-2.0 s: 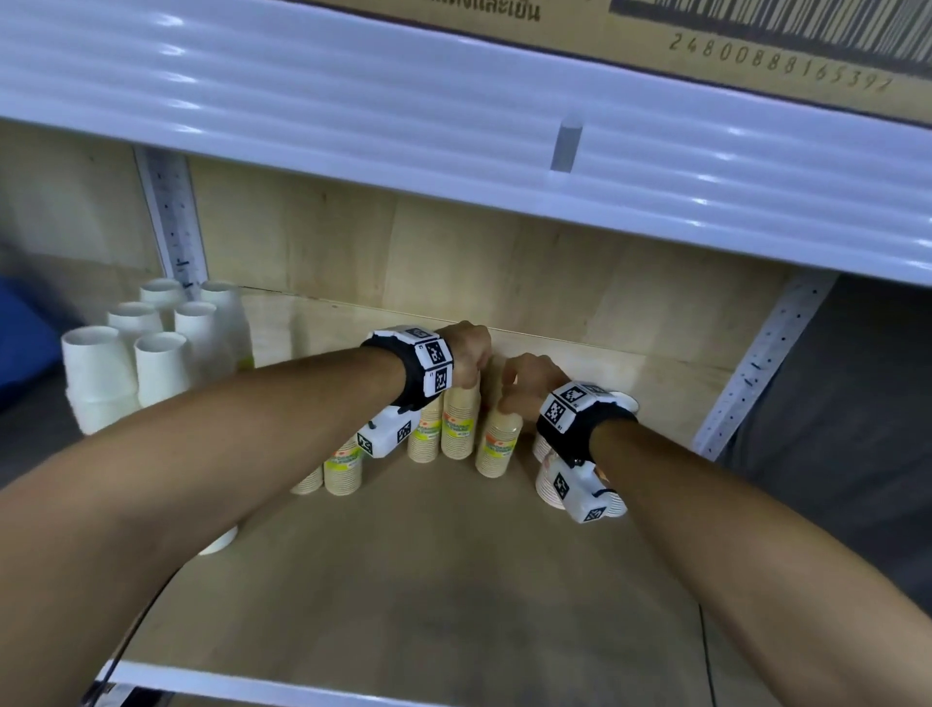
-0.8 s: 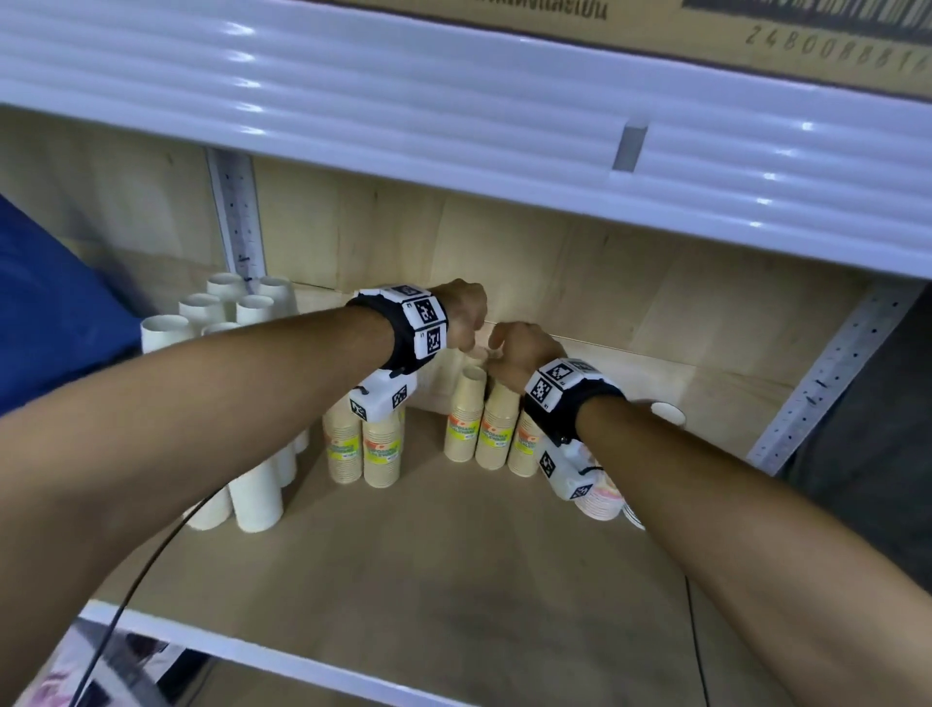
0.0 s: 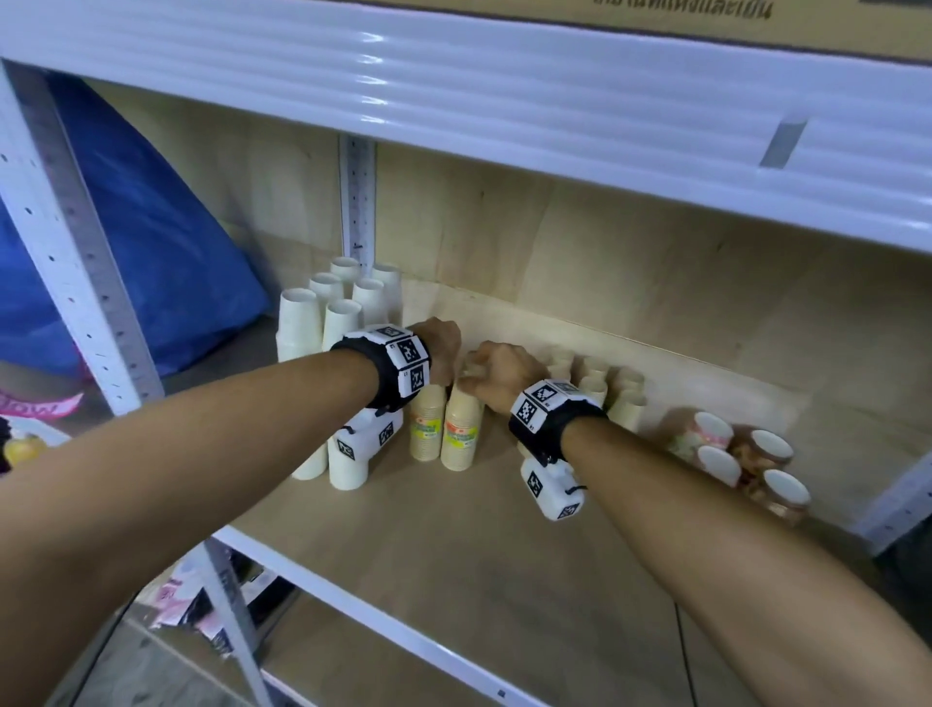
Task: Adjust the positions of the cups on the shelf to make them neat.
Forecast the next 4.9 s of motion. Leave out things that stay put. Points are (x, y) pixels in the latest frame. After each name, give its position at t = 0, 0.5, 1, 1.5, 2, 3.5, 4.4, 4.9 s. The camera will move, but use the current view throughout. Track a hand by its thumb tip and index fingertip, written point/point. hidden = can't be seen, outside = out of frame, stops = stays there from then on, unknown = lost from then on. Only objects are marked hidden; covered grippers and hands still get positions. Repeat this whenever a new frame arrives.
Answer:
brown paper cup stack: (427, 423) (425, 428) (454, 434) (520, 443) (533, 447) (527, 458) stops
brown paper cup stack: (462, 429) (460, 432) (489, 445) (563, 461) (571, 460) hidden (559, 481) hidden
brown paper cup stack: hidden hidden hidden hidden (448, 381) (448, 381) (427, 401) (462, 448)
brown paper cup stack: hidden hidden hidden hidden hidden (468, 406) (465, 412) (478, 454)
left hand: (447, 369)/(439, 371) (442, 384)/(443, 378) (472, 390)/(478, 380) (538, 403)/(544, 388) (551, 407)/(554, 399) (456, 344)/(460, 323) (443, 363)/(451, 352) unknown
right hand: (459, 377)/(470, 366) (457, 397)/(466, 384) (495, 403)/(506, 401) (569, 422)/(576, 417) (583, 424)/(587, 413) (475, 355)/(492, 334) (466, 382)/(472, 368) (481, 410)/(492, 396)

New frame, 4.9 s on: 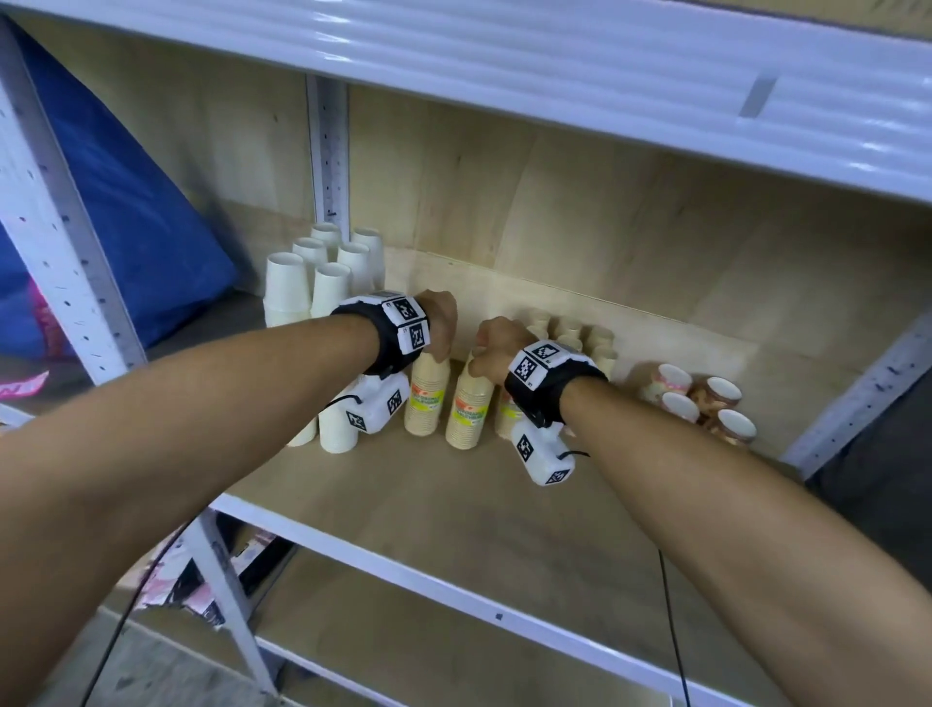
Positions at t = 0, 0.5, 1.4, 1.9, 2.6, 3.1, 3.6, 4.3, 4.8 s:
brown paper cup stack: (464, 394) (500, 433) (556, 437) (549, 435) stops
brown paper cup stack: (469, 408) (536, 436) (585, 427) stops
tall white cup stack: (291, 335) (291, 335) (291, 335) (291, 335) (291, 335) (291, 335) (269, 368) (351, 348) (424, 295)
tall white cup stack: (333, 350) (333, 350) (333, 350) (333, 350) (333, 350) (333, 350) (310, 372) (406, 351) (459, 309)
right hand: (469, 368)/(478, 355) (548, 389)/(555, 376) (599, 381)/(605, 375) (592, 373)/(602, 364) (474, 280)/(475, 266) (319, 260)/(339, 252) (310, 298)/(325, 263) (424, 281)/(443, 255) (482, 270)/(499, 245)

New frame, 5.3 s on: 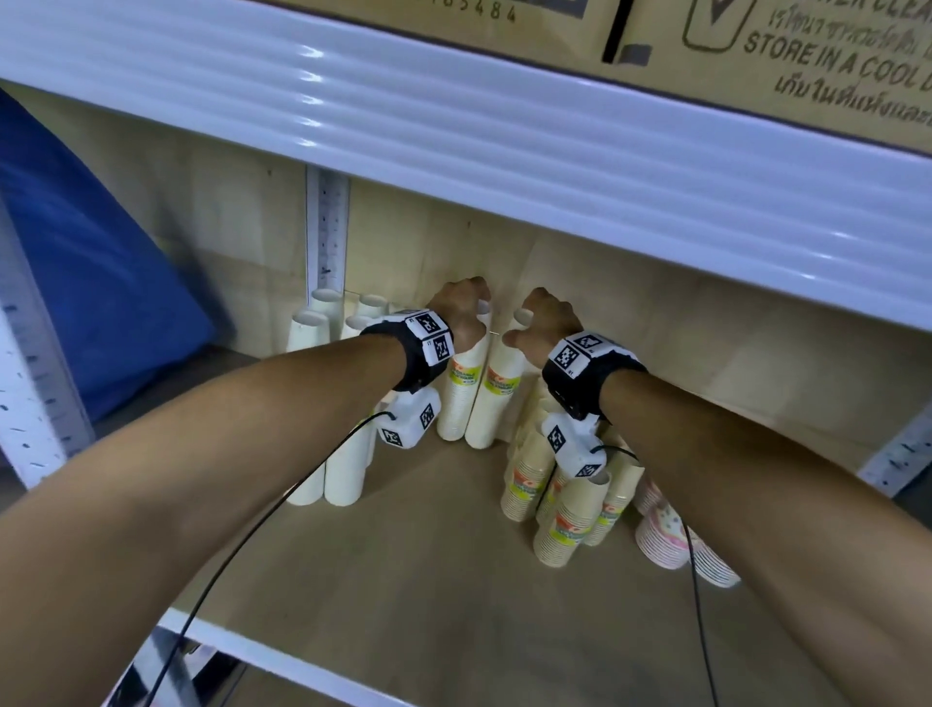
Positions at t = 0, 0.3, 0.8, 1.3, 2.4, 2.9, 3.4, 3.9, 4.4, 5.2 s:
tall white cup stack: (463, 378) (461, 372) (460, 373) (477, 302) stops
tall white cup stack: (499, 383) (492, 380) (492, 376) (510, 311) stops
tall white cup stack: (306, 415) (306, 415) (306, 415) (306, 415) (312, 408) (342, 409) (421, 400) (451, 382) (449, 383) (398, 430)
tall white cup stack: (349, 430) (349, 430) (349, 430) (349, 430) (351, 415) (381, 418) (460, 411) (485, 399) (483, 393) (446, 441)
left hand: (476, 324)/(486, 299) (473, 319)/(484, 297) (479, 312)/(486, 293) (454, 252)/(443, 207) (329, 347)/(309, 327) (362, 345)/(349, 331) (453, 337)/(438, 322) (478, 327)/(470, 309) (479, 334)/(475, 309) (421, 259)/(411, 230)
right hand: (506, 336)/(524, 310) (499, 329)/(511, 306) (503, 325)/(516, 295) (479, 302)/(494, 276) (331, 355)/(360, 316) (375, 345)/(406, 334) (463, 341)/(486, 318) (489, 342)/(517, 323) (490, 338)/(513, 318) (440, 289)/(466, 270)

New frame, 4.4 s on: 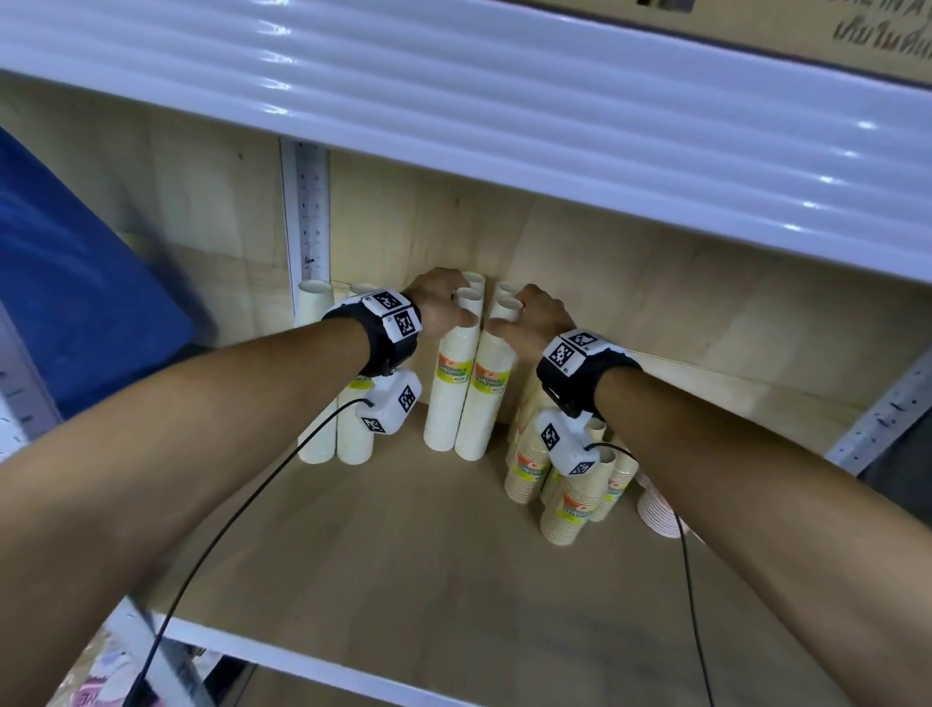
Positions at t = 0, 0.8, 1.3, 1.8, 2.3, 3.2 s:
tall white cup stack: (451, 372) (416, 430) (416, 430) (416, 430) (416, 430) hidden
tall white cup stack: (488, 380) (461, 435) (461, 435) (461, 435) (461, 435) hidden
tall white cup stack: (316, 394) (316, 394) (316, 394) (296, 391) (329, 418) (441, 416)
tall white cup stack: (357, 394) (357, 394) (357, 394) (349, 385) (384, 410) (487, 418)
left hand: (476, 319)/(469, 293) (412, 244)/(399, 213) (337, 276)/(321, 251) (345, 302)/(328, 300) (370, 329)/(364, 314) (468, 335)/(461, 320)
right hand: (487, 322)/(509, 300) (434, 274)/(459, 253) (348, 295)/(378, 263) (342, 314)/(365, 299) (379, 323)/(405, 305) (475, 337)/(503, 301)

